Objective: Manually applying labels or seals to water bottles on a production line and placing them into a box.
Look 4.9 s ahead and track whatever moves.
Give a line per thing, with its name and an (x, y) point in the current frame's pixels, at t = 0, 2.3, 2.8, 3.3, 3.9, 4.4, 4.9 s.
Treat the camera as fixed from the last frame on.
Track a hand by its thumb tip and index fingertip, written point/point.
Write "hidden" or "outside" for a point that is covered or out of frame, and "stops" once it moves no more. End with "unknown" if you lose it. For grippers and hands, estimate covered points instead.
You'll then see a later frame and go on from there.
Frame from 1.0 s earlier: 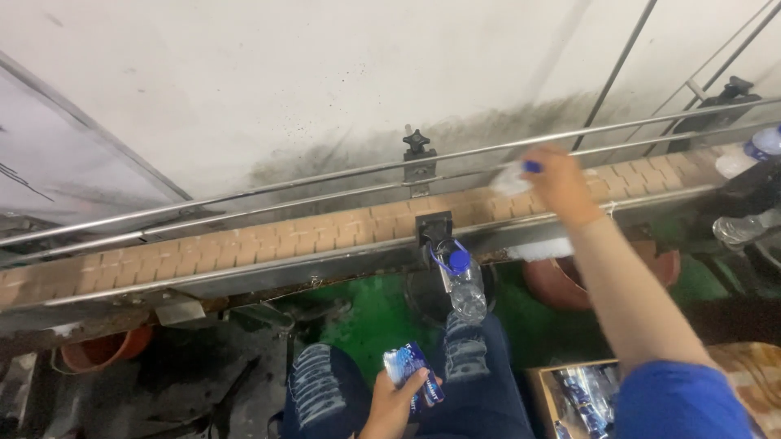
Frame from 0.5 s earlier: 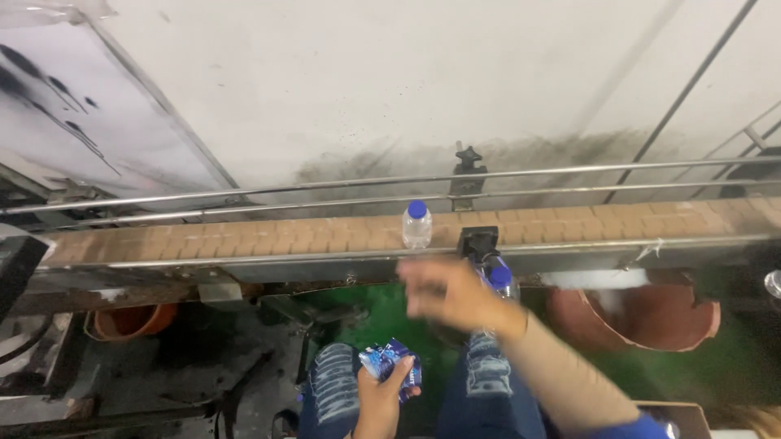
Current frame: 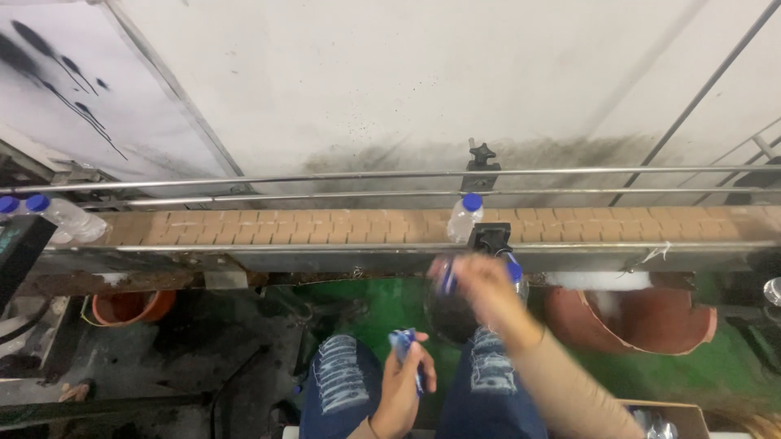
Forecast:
stack of blue labels: (406, 354) hidden (387, 372) (360, 367) (383, 379) (397, 384) (386, 356)
blue sleeve label: hidden hidden hidden (356, 354) (383, 188) (449, 211) (504, 211)
left hand: (419, 345)/(427, 344) outside (399, 368)/(414, 362) (382, 360)/(384, 371) (385, 370)/(403, 359) (407, 376)/(411, 374) (402, 348)/(401, 343)
right hand: (460, 265)/(447, 270) (444, 226)/(444, 214) (425, 281)/(425, 274) (386, 362)/(389, 344) (389, 196)/(399, 191) (457, 214)/(452, 207) (420, 271)/(416, 245)

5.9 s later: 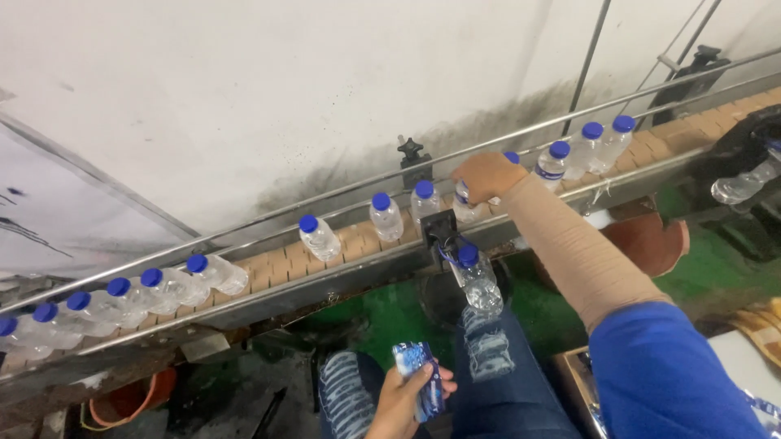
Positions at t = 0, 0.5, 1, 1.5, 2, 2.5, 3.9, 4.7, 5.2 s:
stack of blue labels: (419, 376) (397, 356) (429, 366) (440, 367) (401, 352) (431, 363) (436, 365) (419, 348) (440, 364)
blue sleeve label: (465, 195) (606, 147) (606, 147) (606, 147) (606, 147) (606, 147) hidden hidden hidden
blue sleeve label: hidden (419, 341) (497, 179) (532, 180) (599, 137) (599, 137) (599, 137) hidden hidden
blue sleeve label: hidden hidden hidden hidden (418, 329) (471, 168) (726, 108) stops
blue sleeve label: hidden hidden hidden hidden hidden hidden (521, 179) (673, 120) (673, 120)
left hand: (431, 360)/(439, 365) (417, 342)/(413, 338) (432, 359)/(445, 343) (451, 353)/(459, 356) (421, 337)/(411, 351) (434, 359)/(443, 339) (439, 357)/(453, 343) (435, 338)/(432, 342) (444, 355)/(458, 343)
right hand: (474, 197)/(451, 181) (417, 356)/(401, 313) (480, 183)/(476, 180) (529, 187)/(534, 176) (425, 347)/(420, 334) (464, 176)/(462, 177) (506, 180)/(500, 180) (464, 277)/(466, 269) (521, 188)/(514, 189)

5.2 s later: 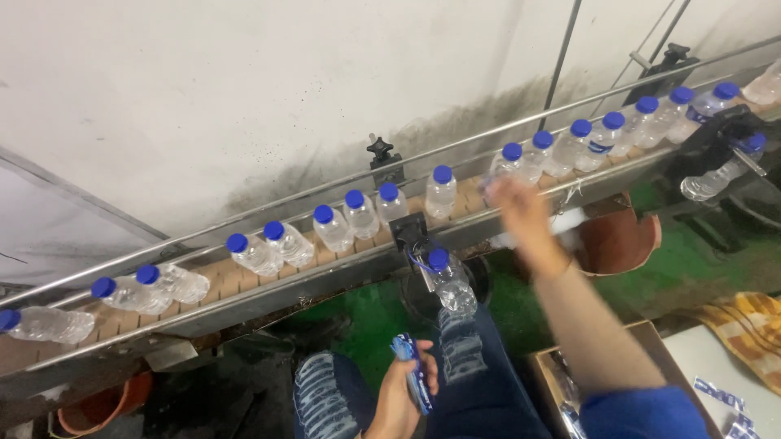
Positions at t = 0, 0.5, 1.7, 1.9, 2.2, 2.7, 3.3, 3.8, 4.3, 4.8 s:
stack of blue labels: (412, 370) (428, 374) (412, 354) (394, 353) (426, 372) (445, 400) (417, 384) (417, 389) (417, 388) (375, 364)
clear water bottle with blue cap: (173, 283) (173, 283) (173, 283) (173, 283) (173, 283) (173, 283) (491, 189) (531, 176) (566, 165) (560, 194)
blue sleeve label: (491, 189) (547, 147) (660, 108) (660, 108) (660, 108) hidden hidden hidden hidden hidden
blue sleeve label: hidden hidden hidden (415, 337) (402, 273) (448, 184) (515, 166) (556, 161) (584, 146) (609, 166)
left hand: (416, 360)/(430, 346) (440, 360)/(442, 365) (430, 340)/(427, 345) (410, 339)/(405, 340) (425, 355)/(441, 340) (448, 406)/(466, 403) (427, 377)/(435, 386) (432, 385)/(438, 389) (430, 380)/(436, 384) (393, 350)/(387, 365)
right hand: (491, 190)/(484, 190) (559, 155)/(553, 140) (464, 269)/(455, 249) (420, 344)/(424, 341) (413, 271)/(408, 273) (446, 189)/(438, 175) (505, 185)/(526, 166) (539, 177)/(559, 160) (584, 170)/(589, 136) (584, 202)/(595, 150)

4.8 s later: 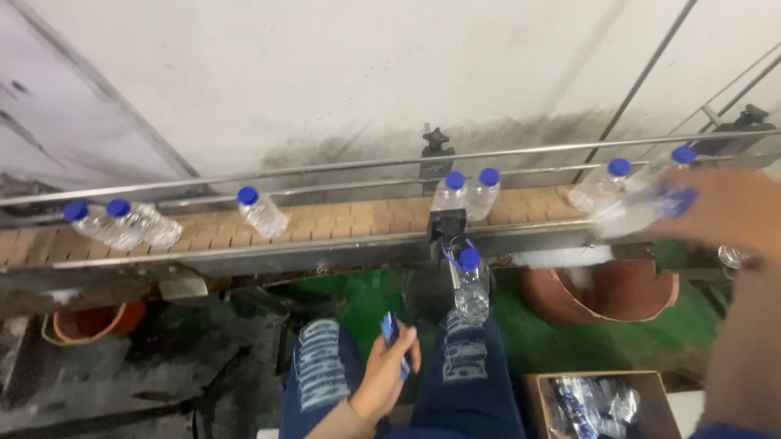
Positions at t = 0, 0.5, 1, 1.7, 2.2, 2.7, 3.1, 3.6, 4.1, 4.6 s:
stack of blue labels: (393, 339) (370, 341) (344, 342) (336, 357) (336, 357) (345, 354) (318, 358) (310, 352) (301, 349) (279, 348)
clear water bottle with blue cap: (641, 211) (321, 360) (244, 367) (289, 357) (314, 342) (319, 348) (303, 335) (288, 333) (294, 265) (322, 229)
blue sleeve label: (671, 201) (440, 305) (394, 302) (396, 294) (399, 282) (387, 312) (357, 315) (327, 318) (319, 254) (334, 228)
left hand: (413, 330)/(405, 342) (393, 361)/(413, 338) (374, 360)/(374, 339) (379, 364)/(364, 348) (385, 361)/(362, 344) (364, 359)/(382, 336) (364, 356)/(357, 338) (345, 346)/(331, 345) (303, 336)/(307, 335) (290, 337)/(301, 334)
right hand: (637, 231)/(658, 183) (439, 341)/(403, 306) (379, 320)/(365, 291) (394, 299)/(402, 287) (408, 289)/(396, 266) (379, 330)/(382, 255) (355, 335)/(371, 275) (339, 322)/(340, 278) (323, 258)/(337, 228) (322, 243)/(354, 192)

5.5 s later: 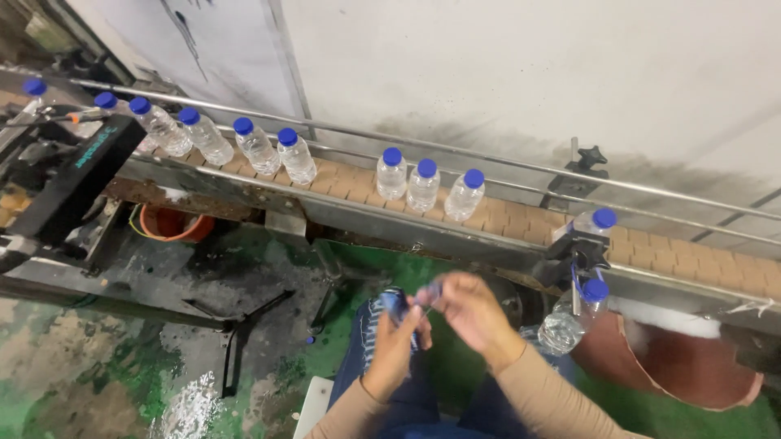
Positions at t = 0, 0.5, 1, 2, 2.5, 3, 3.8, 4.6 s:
stack of blue labels: (398, 311) (447, 334) (432, 320) (487, 354) (474, 334) (493, 359) (476, 343) (483, 352)
blue sleeve label: (432, 293) (527, 201) outside stops
blue sleeve label: hidden hidden hidden (702, 252) outside stops
blue sleeve label: hidden hidden hidden hidden (668, 339) outside outside outside
left hand: (418, 306)/(421, 317) (459, 332)/(469, 333) (450, 316)/(443, 310) (502, 348)/(507, 354) (492, 330)/(485, 315) (504, 344)/(515, 364) (496, 342)/(494, 344) (492, 338)/(503, 357)
right hand: (443, 290)/(433, 294) (519, 211)/(512, 187) (480, 293)/(478, 275) (650, 251)/(658, 248) (524, 348)/(524, 341) (654, 229)/(646, 227) (666, 242)/(666, 223) (736, 226)/(734, 226)

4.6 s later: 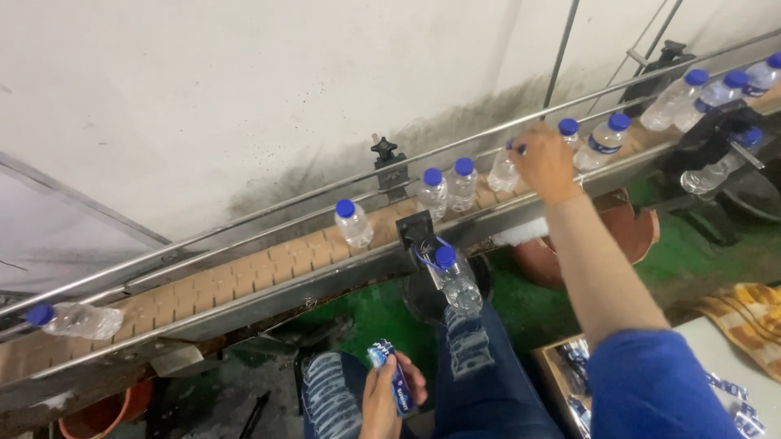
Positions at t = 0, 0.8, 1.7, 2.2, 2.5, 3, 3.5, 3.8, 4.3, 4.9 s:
stack of blue labels: (390, 372) (392, 365) (441, 413) (423, 396) (391, 380) (359, 382) (387, 383) (403, 390) (384, 376) (356, 357)
blue sleeve label: (515, 149) (580, 152) (580, 152) hidden hidden hidden hidden hidden hidden hidden
blue sleeve label: hidden hidden (522, 139) (545, 166) (510, 184) (510, 184) hidden hidden hidden hidden
blue sleeve label: hidden hidden hidden hidden hidden (364, 377) (434, 170) (463, 179) (493, 173) (548, 162)
left hand: (392, 353)/(409, 364) (410, 355)/(412, 359) (453, 413)/(459, 409) (435, 397)/(447, 385) (407, 373)/(412, 379) (385, 365)/(379, 366) (402, 365)/(413, 381) (407, 382)/(422, 362) (396, 363)/(392, 374) (374, 338)/(371, 343)
right hand: (512, 144)/(511, 144) (440, 285)/(430, 244) (521, 149)/(527, 140) (549, 173)/(551, 135) (428, 279)/(420, 247) (379, 371)/(384, 375) (438, 175)/(448, 176) (475, 188)/(457, 162) (463, 191)/(460, 168) (386, 343)/(387, 336)

